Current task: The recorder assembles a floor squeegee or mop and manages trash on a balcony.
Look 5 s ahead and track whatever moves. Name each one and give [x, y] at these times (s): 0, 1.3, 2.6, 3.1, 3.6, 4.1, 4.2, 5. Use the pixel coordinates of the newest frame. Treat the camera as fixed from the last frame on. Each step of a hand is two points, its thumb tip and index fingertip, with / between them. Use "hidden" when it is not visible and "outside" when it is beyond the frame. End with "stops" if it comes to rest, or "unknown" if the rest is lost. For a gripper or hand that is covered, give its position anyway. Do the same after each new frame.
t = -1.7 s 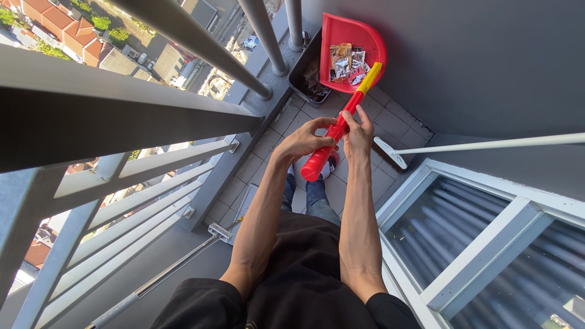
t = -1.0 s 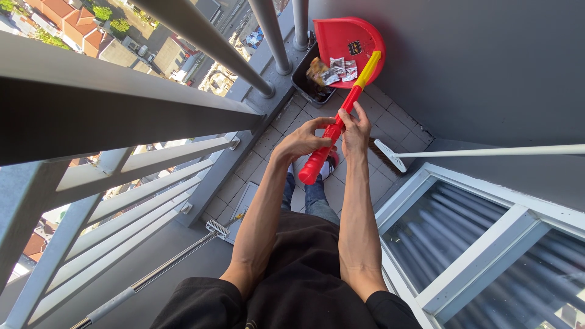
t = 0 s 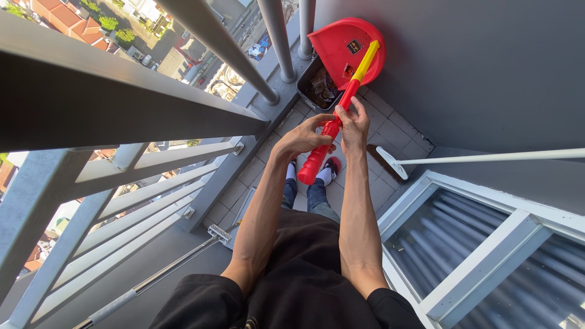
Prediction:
red dustpan with long red and yellow handle: [355, 66] [370, 100] [385, 157] [394, 184] [405, 186] [413, 177] [412, 173] [417, 147]
left hand: [330, 141]/[331, 119] [364, 129]/[374, 124] [416, 187]/[434, 161] [446, 185]/[450, 154] [452, 169]/[453, 143] [453, 154]/[452, 126] [454, 152]/[452, 125] [453, 126]/[455, 106]
right hand: [338, 108]/[351, 96] [374, 107]/[377, 101] [417, 140]/[414, 139] [428, 145]/[420, 144] [443, 141]/[428, 141] [426, 147]/[432, 134] [423, 146]/[429, 133] [428, 123]/[436, 113]

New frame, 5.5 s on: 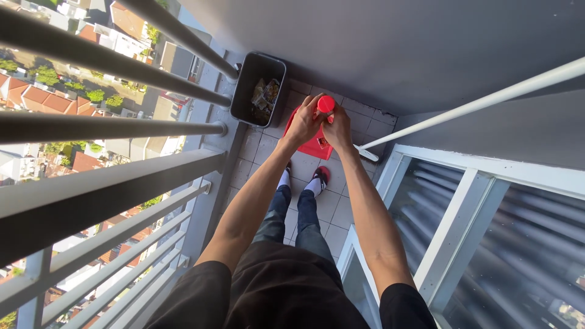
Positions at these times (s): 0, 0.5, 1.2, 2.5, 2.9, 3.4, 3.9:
red dustpan with long red and yellow handle: [314, 137] [311, 127] [310, 122] [310, 115] [310, 115] [310, 110] [310, 110]
left hand: [327, 115]/[325, 94] [320, 98]/[318, 80] [315, 95]/[315, 77] [317, 79]/[315, 63] [318, 86]/[314, 68] [323, 106]/[322, 86] [351, 144]/[356, 116]
right hand: [324, 115]/[323, 104] [317, 102]/[315, 91] [314, 97]/[312, 89] [316, 79]/[322, 66] [317, 86]/[326, 74] [336, 102]/[349, 90] [399, 150]/[422, 137]

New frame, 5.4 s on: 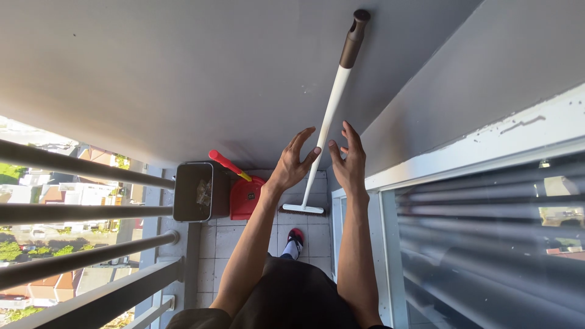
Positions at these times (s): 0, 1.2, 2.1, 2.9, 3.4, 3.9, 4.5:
white broom with brown grip: [329, 117] [320, 143] [261, 185] [203, 213] [189, 201] [192, 178] [195, 161]
left hand: [320, 149]/[313, 128] [310, 160]/[309, 147] [235, 222]/[229, 205] [166, 256]/[156, 242] [152, 238]/[142, 225] [162, 207]/[156, 193] [169, 182]/[162, 170]
right hand: [330, 141]/[344, 121] [305, 148]/[309, 139] [216, 214]/[224, 197] [142, 257]/[152, 240] [126, 238]/[135, 222] [137, 205]/[142, 189] [146, 175]/[157, 166]

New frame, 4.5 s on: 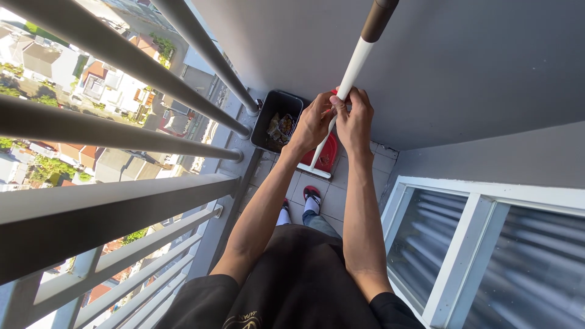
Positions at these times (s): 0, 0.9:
white broom with brown grip: [341, 97] [348, 66]
left hand: [336, 111]/[335, 95] [343, 81]/[342, 66]
right hand: [331, 95]/[337, 89] [343, 66]/[348, 52]

